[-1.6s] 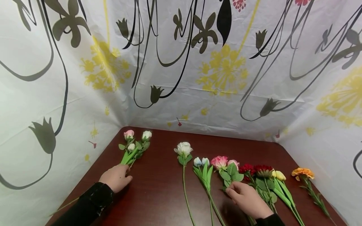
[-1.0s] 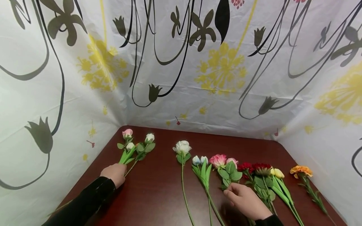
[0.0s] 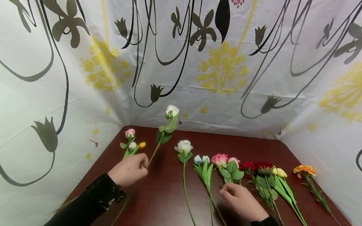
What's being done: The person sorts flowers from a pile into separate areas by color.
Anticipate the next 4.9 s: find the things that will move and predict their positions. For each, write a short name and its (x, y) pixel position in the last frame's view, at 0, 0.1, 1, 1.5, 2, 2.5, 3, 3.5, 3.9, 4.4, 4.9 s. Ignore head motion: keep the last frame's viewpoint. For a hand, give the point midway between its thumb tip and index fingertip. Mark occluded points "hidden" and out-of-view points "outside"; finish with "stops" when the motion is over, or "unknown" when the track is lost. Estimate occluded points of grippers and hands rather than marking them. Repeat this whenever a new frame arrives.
white rosebud with leafy stem: (162, 137) (164, 137) (175, 139) (179, 149) (183, 161) (178, 169) stops
orange-yellow tulip: (134, 153) (134, 153) (134, 153) (134, 153) (134, 153) (134, 153) (134, 153) (134, 153) (134, 153) (129, 158) (143, 154)
left hand: (145, 171) (148, 170) (187, 175) (187, 180) (174, 180) (169, 180) (159, 180) (134, 172) (121, 173) (121, 175) (137, 173)
right hand: (223, 195) (221, 196) (191, 207) (201, 206) (205, 212) (203, 214) (203, 209) (222, 201) (232, 200) (233, 201) (226, 202)

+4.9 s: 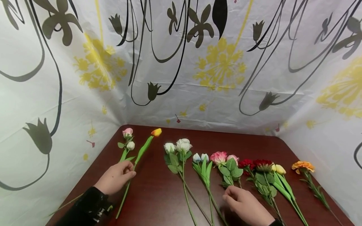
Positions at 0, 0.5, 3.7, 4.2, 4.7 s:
orange-yellow tulip: (139, 157) (170, 163) (302, 193) stops
left hand: (135, 174) (170, 190) (161, 186) (149, 183) (123, 176)
right hand: (226, 200) (203, 204) unknown

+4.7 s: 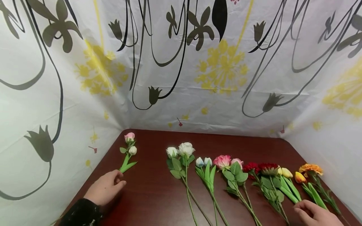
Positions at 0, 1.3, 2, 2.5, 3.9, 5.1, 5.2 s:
white tulip: (123, 168) (124, 172) (145, 170) (166, 168) (185, 168) (185, 173) (185, 173)
left hand: (126, 182) (116, 187) (138, 184) (160, 186) (180, 189) (168, 192) (165, 191)

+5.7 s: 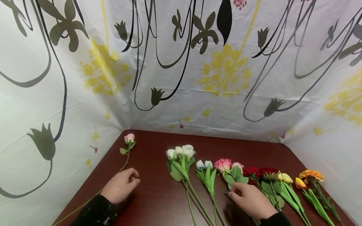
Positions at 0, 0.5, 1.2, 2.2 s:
pink rosebud with long stem: (128, 154) (128, 154) (130, 157) (148, 133)
left hand: (140, 180) (118, 179) (112, 183) (136, 166)
right hand: (232, 198) (252, 203) (254, 207) (246, 204)

